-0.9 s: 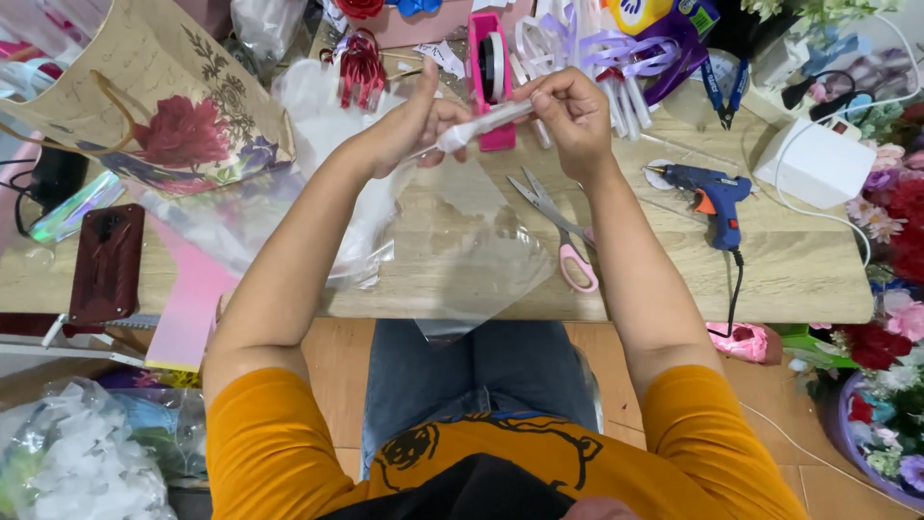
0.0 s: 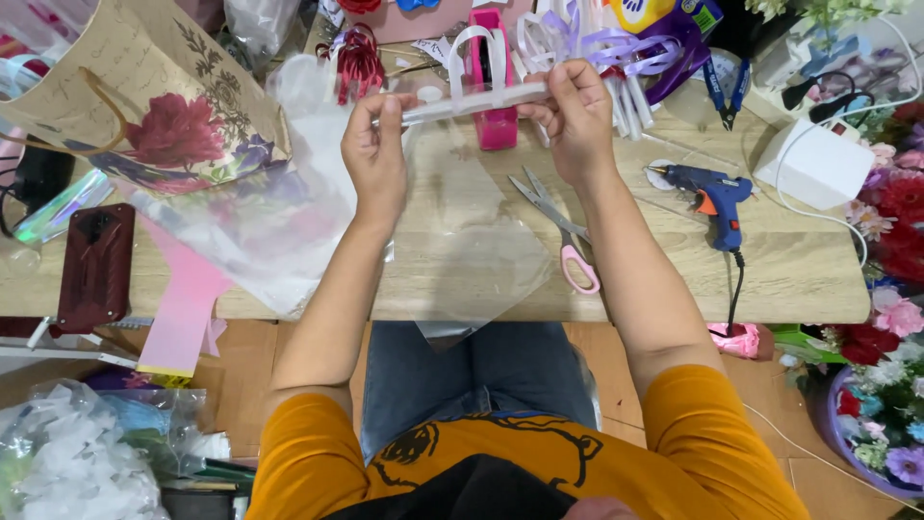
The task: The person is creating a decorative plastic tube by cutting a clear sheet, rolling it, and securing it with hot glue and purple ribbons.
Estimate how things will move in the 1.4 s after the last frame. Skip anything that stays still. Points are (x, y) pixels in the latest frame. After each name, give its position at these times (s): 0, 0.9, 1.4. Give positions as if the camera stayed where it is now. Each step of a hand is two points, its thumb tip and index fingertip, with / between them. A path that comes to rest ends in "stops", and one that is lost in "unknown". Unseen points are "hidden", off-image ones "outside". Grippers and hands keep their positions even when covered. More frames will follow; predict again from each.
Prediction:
rolled clear plastic tube with pale ribbon loops: (471, 104) (451, 114) (447, 112)
left hand: (390, 102)/(406, 104) (369, 115)/(382, 122) (363, 107)/(371, 103)
right hand: (556, 70)/(552, 80) (537, 84)/(533, 74) (535, 91)/(536, 81)

